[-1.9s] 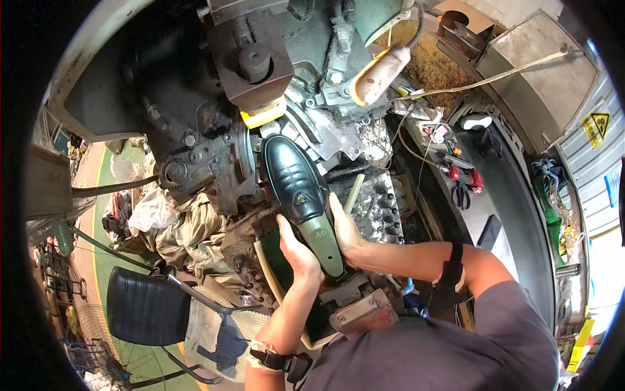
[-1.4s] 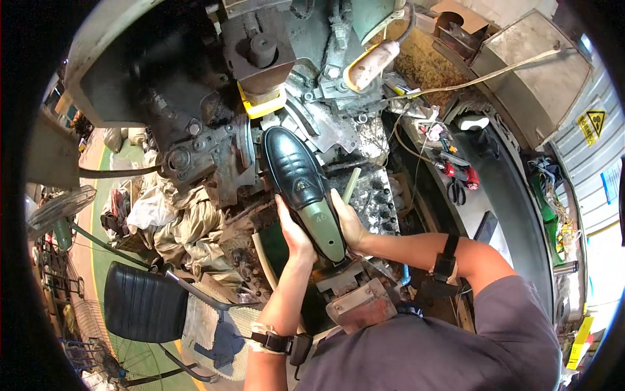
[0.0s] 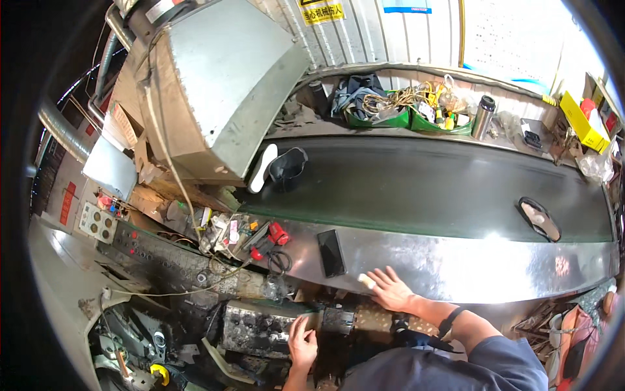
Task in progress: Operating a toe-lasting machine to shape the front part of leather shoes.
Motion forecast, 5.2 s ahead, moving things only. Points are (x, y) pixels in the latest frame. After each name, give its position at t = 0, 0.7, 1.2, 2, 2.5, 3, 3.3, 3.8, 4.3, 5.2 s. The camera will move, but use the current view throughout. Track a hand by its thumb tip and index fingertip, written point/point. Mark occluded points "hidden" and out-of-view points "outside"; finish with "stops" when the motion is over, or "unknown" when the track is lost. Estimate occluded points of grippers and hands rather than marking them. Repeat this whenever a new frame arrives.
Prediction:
black leather loafer on a green last: hidden hidden hidden hidden hidden hidden hidden hidden (173, 381) outside
black leather loafer upper: (287, 166) (286, 169) (382, 217) (434, 240) (402, 273) (397, 262) (393, 279) (391, 280) (361, 306) (207, 375)
green shoe last with white insole: (263, 168) (263, 168) (276, 169) (372, 221) (388, 228) (406, 287) (406, 305) (409, 304) (388, 334) (244, 390)
left hand: (314, 331)/(308, 318) (290, 198)/(290, 182) (275, 186)/(263, 182) (366, 261)/(380, 250) (388, 228)/(402, 239) (386, 223)/(383, 223) (382, 247)/(377, 249) (384, 251)/(372, 249) (330, 277)/(322, 279) outside/(200, 390)
right hand: (375, 297)/(370, 281) (411, 255)/(422, 238) (403, 227)/(409, 225) (464, 263)/(449, 259) (421, 314)/(426, 294) (392, 304)/(422, 280) (404, 322)/(419, 297) (405, 320)/(419, 290) (373, 293)/(371, 282) (206, 369)/(212, 358)

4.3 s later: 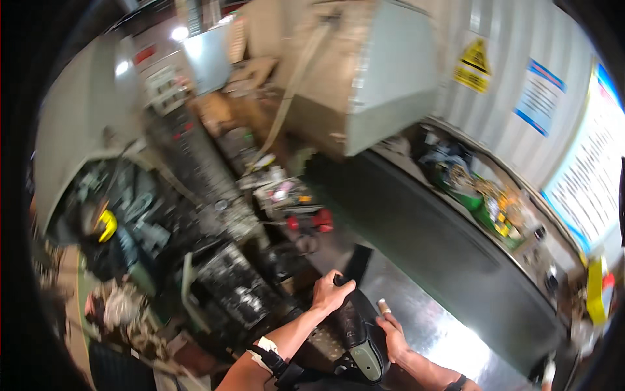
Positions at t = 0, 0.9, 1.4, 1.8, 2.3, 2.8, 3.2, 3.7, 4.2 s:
black leather loafer on a green last: (135, 266) (143, 307) hidden hidden hidden hidden hidden hidden hidden
black leather loafer upper: (357, 323) (145, 285) (133, 262) (139, 262) (143, 265) stops
green shoe last with white insole: (365, 359) (169, 321) (146, 287) (154, 292) (157, 296) stops
left hand: (354, 282)/(343, 279) (162, 305)/(147, 291) (138, 279)/(144, 280) (146, 282)/(152, 280) (149, 284)/(157, 281) (148, 281)/(155, 275) (149, 285)/(156, 280) stops
right hand: (377, 317)/(377, 309) (176, 281)/(189, 275) (160, 263)/(171, 259) (164, 264)/(176, 256) (168, 264)/(177, 256) (168, 263)/(171, 262) (163, 268)/(174, 258) (163, 268)/(173, 261) (167, 271)/(176, 260)

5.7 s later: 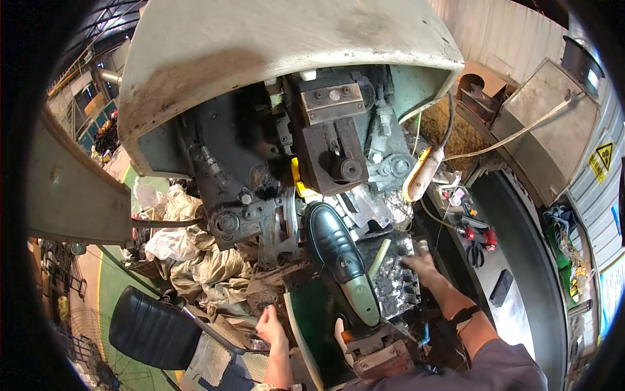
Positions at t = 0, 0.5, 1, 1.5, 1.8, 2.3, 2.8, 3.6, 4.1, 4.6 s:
black leather loafer on a green last: hidden hidden hidden (295, 362) (265, 329) (515, 333) (537, 364) (550, 369) stops
black leather loafer upper: (334, 244) (334, 244) (334, 244) (334, 244) (334, 244) (334, 244) (334, 244) (334, 244) (341, 258) (342, 257)
left hand: (264, 309)/(265, 310) (277, 330)/(280, 333) (344, 317)/(330, 308) (271, 357)/(264, 340) (202, 370)/(201, 322) (470, 300)/(468, 300) (450, 343)/(442, 335) (438, 365)/(438, 347) (320, 347)/(324, 340) (310, 335)/(313, 329)
right hand: (411, 256)/(416, 249) (459, 274)/(464, 274) (447, 254)/(447, 249) (411, 299)/(409, 283) outside/(363, 384) (509, 344)/(513, 325) (552, 370)/(546, 371) (480, 305)/(490, 282) (350, 315)/(378, 261) (348, 308)/(374, 266)

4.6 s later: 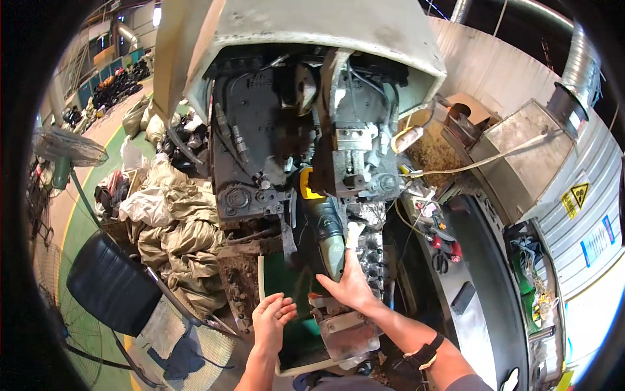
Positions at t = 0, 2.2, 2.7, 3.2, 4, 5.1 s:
black leather loafer upper: (324, 221) (506, 383) stops
green shoe last with white insole: (333, 256) (506, 382) stops
brown leather loafer upper: hidden hidden (474, 288) (491, 304) (485, 350) (463, 343)
green shoe last with white insole: hidden hidden hidden hidden (482, 324) (454, 365)
left hand: (278, 299)/(281, 295) (451, 225)/(455, 216) (462, 225)/(457, 222) (448, 222)/(442, 214) (467, 343)/(476, 348) (471, 321)/(463, 321)
right hand: (320, 273)/(350, 237) (485, 328)/(488, 322) (485, 303)/(481, 312) (497, 320)/(493, 323) (486, 372)/(480, 368) (451, 364)/(468, 361)

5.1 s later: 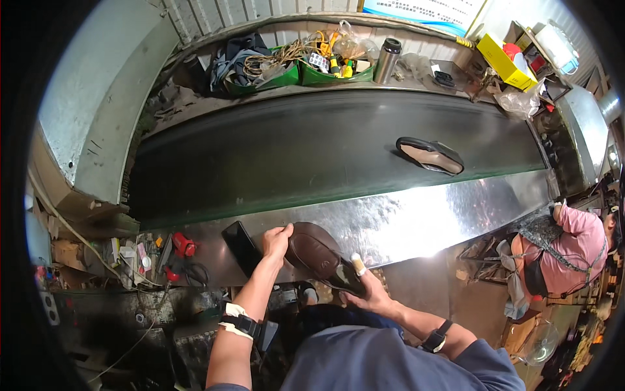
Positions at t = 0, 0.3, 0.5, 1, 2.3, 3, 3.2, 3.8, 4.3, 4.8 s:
brown leather loafer upper: (318, 253) (324, 256) (314, 264) (234, 383) outside stops
green shoe last with white insole: (349, 279) (351, 282) (348, 287) outside outside stops
left hand: (292, 222)/(289, 227) (309, 230)/(292, 229) (297, 236)/(289, 239) (206, 337)/(202, 339) outside outside outside outside outside outside
right hand: (342, 294)/(350, 261) (345, 298)/(352, 267) (347, 307)/(354, 268) (258, 349)/(246, 324) outside outside outside outside (196, 355)/(199, 339) (216, 339)/(219, 329)

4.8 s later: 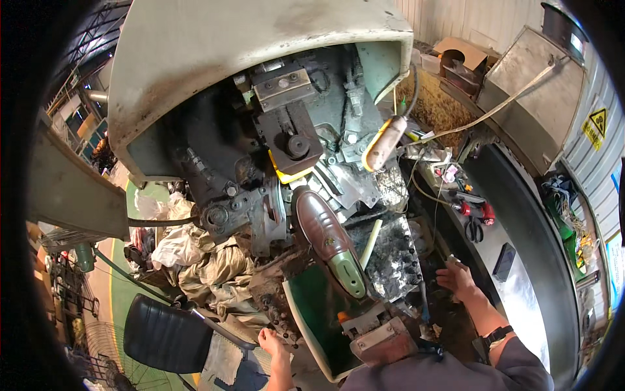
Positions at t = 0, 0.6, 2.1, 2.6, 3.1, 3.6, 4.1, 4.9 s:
brown leather loafer upper: (321, 226) (321, 226) hidden hidden hidden hidden hidden (517, 280)
green shoe last with white insole: (348, 274) (348, 274) hidden hidden hidden hidden hidden (529, 297)
left hand: (266, 327)/(267, 328) (273, 278)/(269, 268) (493, 181)/(491, 174) (549, 231)/(550, 224) (548, 272)/(546, 266) (526, 273)/(519, 272) (518, 275)/(509, 277) (498, 285)/(498, 281)
right hand: (450, 262)/(448, 262) (481, 299)/(479, 295) (515, 324)/(514, 326) (508, 323)/(513, 323) (505, 327)/(509, 323) (501, 329)/(514, 316) (502, 331)/(516, 317) (546, 295)/(551, 278)

